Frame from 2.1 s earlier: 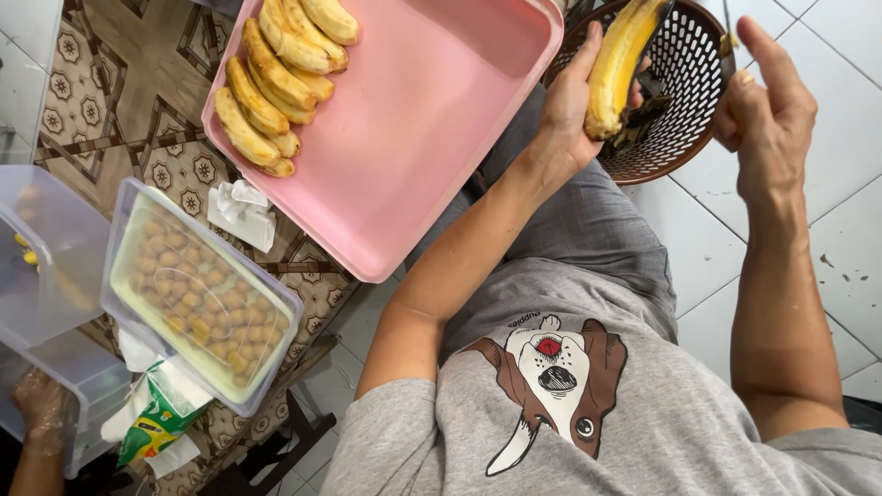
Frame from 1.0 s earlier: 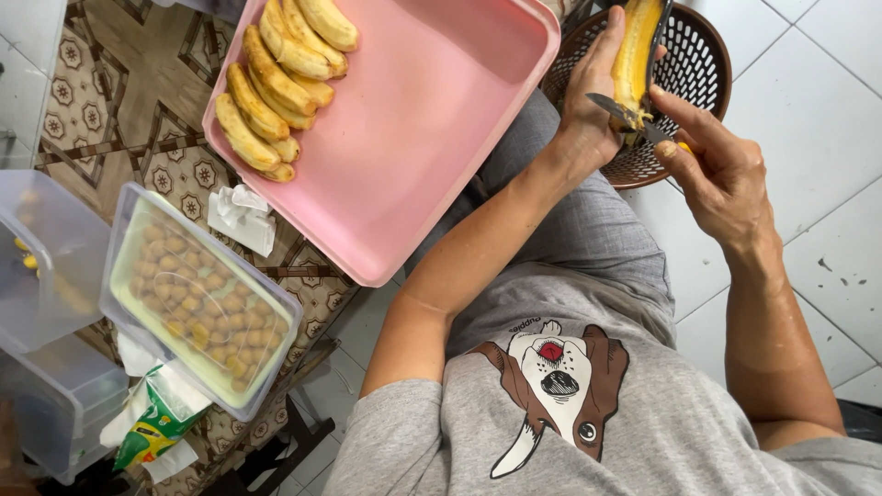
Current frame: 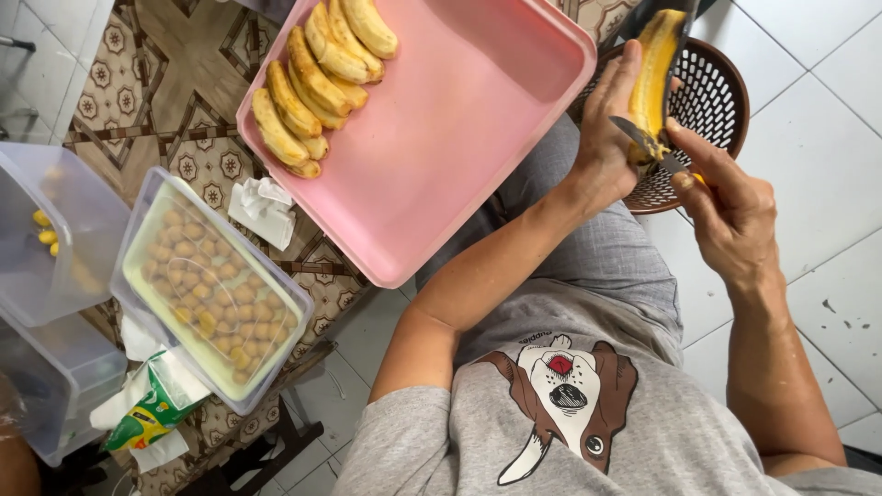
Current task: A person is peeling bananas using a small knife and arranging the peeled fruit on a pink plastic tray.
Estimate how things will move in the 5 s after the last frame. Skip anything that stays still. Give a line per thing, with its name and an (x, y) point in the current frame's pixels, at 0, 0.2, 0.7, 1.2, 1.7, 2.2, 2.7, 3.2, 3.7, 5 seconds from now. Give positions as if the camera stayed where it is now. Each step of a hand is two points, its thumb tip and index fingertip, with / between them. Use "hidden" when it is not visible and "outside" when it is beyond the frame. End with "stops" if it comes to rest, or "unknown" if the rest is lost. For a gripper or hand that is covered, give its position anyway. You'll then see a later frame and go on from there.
yellow peeled banana: (652, 80) (651, 82) (657, 97) (623, 122) (635, 110) (648, 101) (649, 106) (646, 111) (647, 107) (658, 114)
small knife with yellow handle: (667, 160) (671, 154) (760, 75) (821, 77) (716, 93) (660, 159) (676, 160) (699, 116) (664, 129) (694, 109)
left hand: (627, 48)/(660, 51) (623, 51)/(656, 51) (642, 66)/(665, 59) (608, 89)/(636, 99) (617, 78)/(643, 81) (628, 68)/(653, 69) (628, 76)/(653, 75) (626, 77)/(651, 73) (624, 78)/(650, 81) (637, 83)/(664, 79)
right hand: (678, 174)/(676, 131) (683, 168)/(679, 129) (773, 115)/(780, 57) (824, 89)/(832, 37) (728, 100)/(742, 57) (673, 170)/(675, 117) (688, 173)/(683, 118) (711, 137)/(703, 94) (686, 142)/(674, 110) (699, 125)/(710, 82)

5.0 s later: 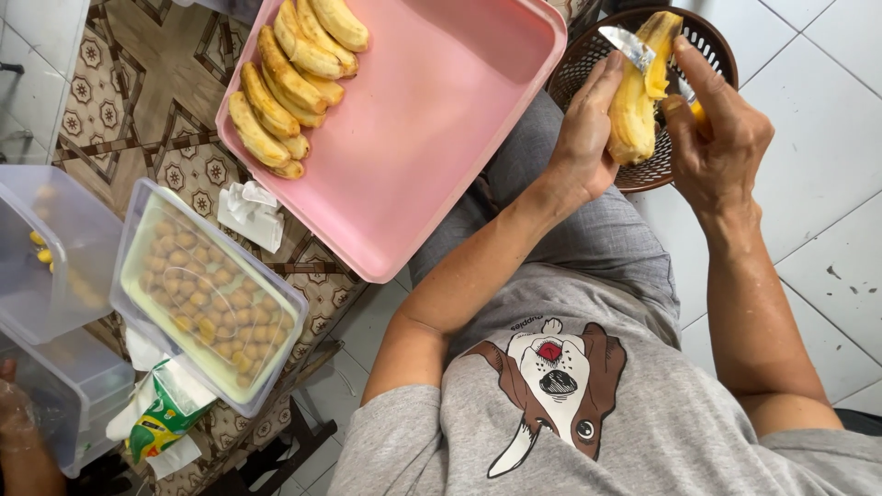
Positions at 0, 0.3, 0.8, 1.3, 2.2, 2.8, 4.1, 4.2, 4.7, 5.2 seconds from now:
yellow peeled banana: (639, 88) (641, 90) (647, 101) (651, 54) (647, 49) (640, 114) (645, 70) (644, 69) (650, 74) (657, 85)
small knife with yellow handle: (673, 80) (677, 80) (728, 50) (712, 84) (694, 96) (865, 19) (658, 137) (656, 132) (663, 124) (680, 105)
left hand: (615, 58)/(643, 51) (621, 57)/(648, 53) (633, 67)/(661, 63) (649, 12)/(674, 12) (664, 12)/(672, 18) (660, 103)/(680, 70) (630, 19)/(651, 14) (625, 20)/(643, 14) (635, 23)/(661, 27) (653, 35)/(681, 41)
right hand: (680, 96)/(687, 49) (694, 97)/(702, 32) (732, 76)/(745, 11) (724, 101)/(735, 38) (699, 112)/(712, 78) (871, 27)/(837, 62) (667, 145)/(676, 93) (662, 141)/(675, 90) (673, 131)/(680, 87) (686, 118)/(695, 74)

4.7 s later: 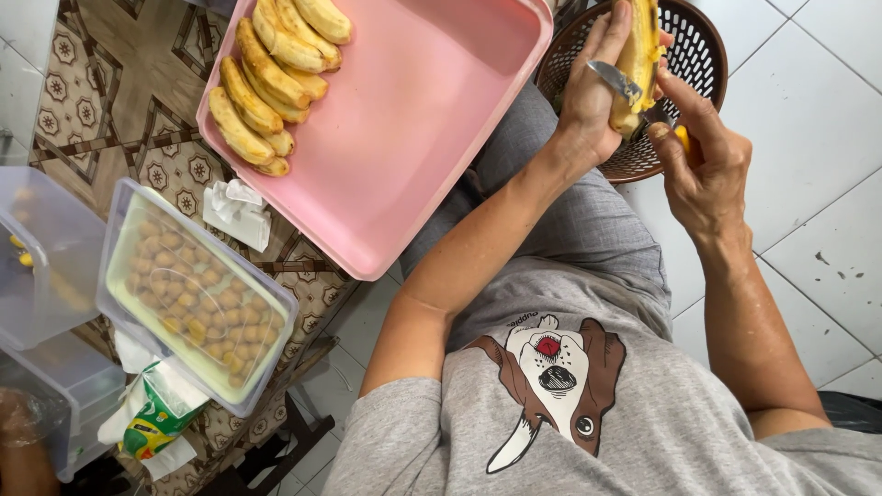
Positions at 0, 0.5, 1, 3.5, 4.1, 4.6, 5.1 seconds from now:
yellow peeled banana: (638, 62) (646, 73) (653, 96) outside stops
small knife with yellow handle: (650, 113) (667, 94) (690, 73) (649, 102) (677, 87) (739, 72) (774, 57)
left hand: (621, 9)/(648, 14) (640, 21)/(668, 28) (657, 57)/(685, 53) unknown
right hand: (661, 121)/(667, 75) (674, 107)/(682, 62) (701, 86)/(707, 36) (660, 128)/(676, 93) (666, 95)/(679, 73) (729, 92)/(732, 58) (773, 88)/(781, 19)

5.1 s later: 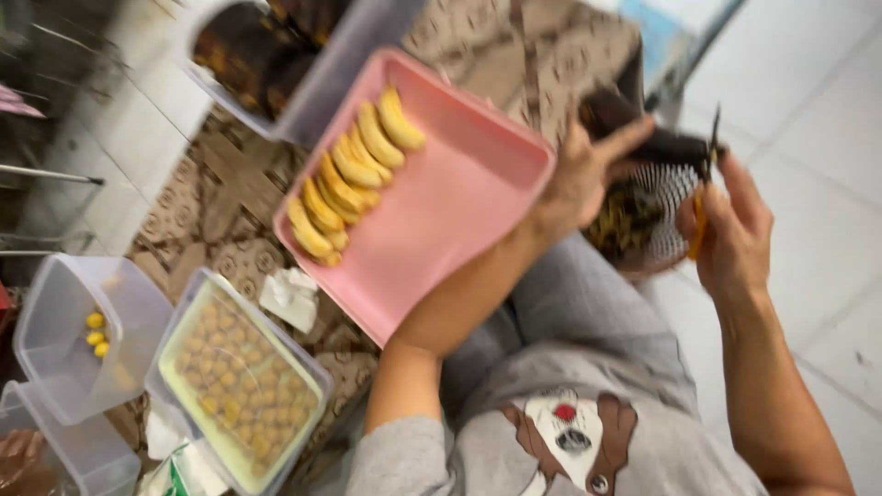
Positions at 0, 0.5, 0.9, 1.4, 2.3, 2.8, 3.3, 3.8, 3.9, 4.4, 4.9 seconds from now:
dark-skinned overripe banana: (648, 136) (622, 159) (626, 162) (632, 162) (633, 162) (631, 149) (641, 160) (660, 156) (655, 154) (652, 151) (668, 184)
small knife with yellow handle: (707, 176) (676, 195) (684, 192) (692, 190) (684, 186) (685, 182) (692, 185) (691, 200) (685, 196) (698, 184) (722, 177)
left hand: (648, 131)/(613, 101) (633, 152)/(590, 124) (637, 164)/(586, 136) (645, 164)/(593, 134) (647, 173)/(615, 149) (640, 158)/(606, 136) (659, 175)/(627, 146) (648, 142)/(650, 133) (645, 135)/(653, 132) (643, 139)/(614, 115) (677, 189)/(683, 181)
right hand: (708, 196)/(707, 153) (680, 207)/(692, 161) (684, 204)/(691, 164) (692, 194)/(696, 166) (685, 190)/(684, 161) (689, 189)/(691, 155) (709, 175)/(702, 149) (693, 212)/(717, 165) (694, 210)/(719, 159) (695, 194)/(702, 162) (728, 167)/(701, 154)

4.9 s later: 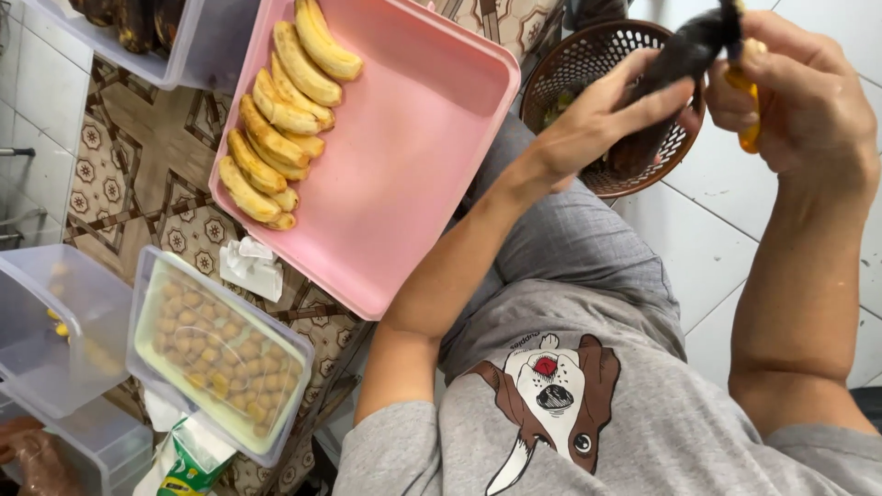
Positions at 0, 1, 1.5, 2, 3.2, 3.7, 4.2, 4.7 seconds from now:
dark-skinned overripe banana: (667, 85) (625, 89) (610, 118) (591, 116) (613, 75) (620, 105) (601, 98) (604, 67)
small knife with yellow handle: (737, 66) (626, 152) hidden hidden (632, 128) (624, 133) (615, 138) (606, 144)
left hand: (679, 93)/(686, 78) (605, 48)/(637, 58) (601, 88)/(620, 75) (574, 83)/(616, 87) (578, 36)/(628, 44) (608, 83)/(636, 97) (580, 63)/(628, 58) (568, 13)/(609, 19)
right hand: (747, 52)/(711, 35) (641, 152)/(635, 123) (814, 43)/(807, 106) (836, 81)/(818, 102) (646, 143)/(643, 109) unknown

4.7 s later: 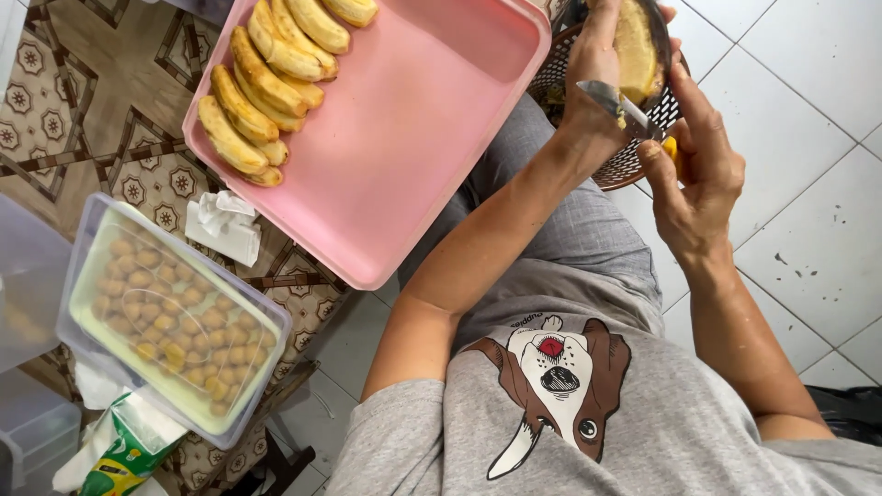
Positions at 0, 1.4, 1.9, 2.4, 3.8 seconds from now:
dark-skinned overripe banana: (638, 51) (612, 124) (627, 60) (627, 57) (607, 104)
small knife with yellow handle: (645, 123) (649, 86) (684, 124) (640, 124) (635, 105)
left hand: outside/(650, 2) (612, 59)/(686, 74) outside/(643, 24) outside/(633, 9) (621, 41)/(662, 29)
right hand: (649, 137)/(681, 72) (652, 75)/(642, 69) (678, 130)/(700, 72) (651, 131)/(668, 88) (644, 102)/(641, 80)

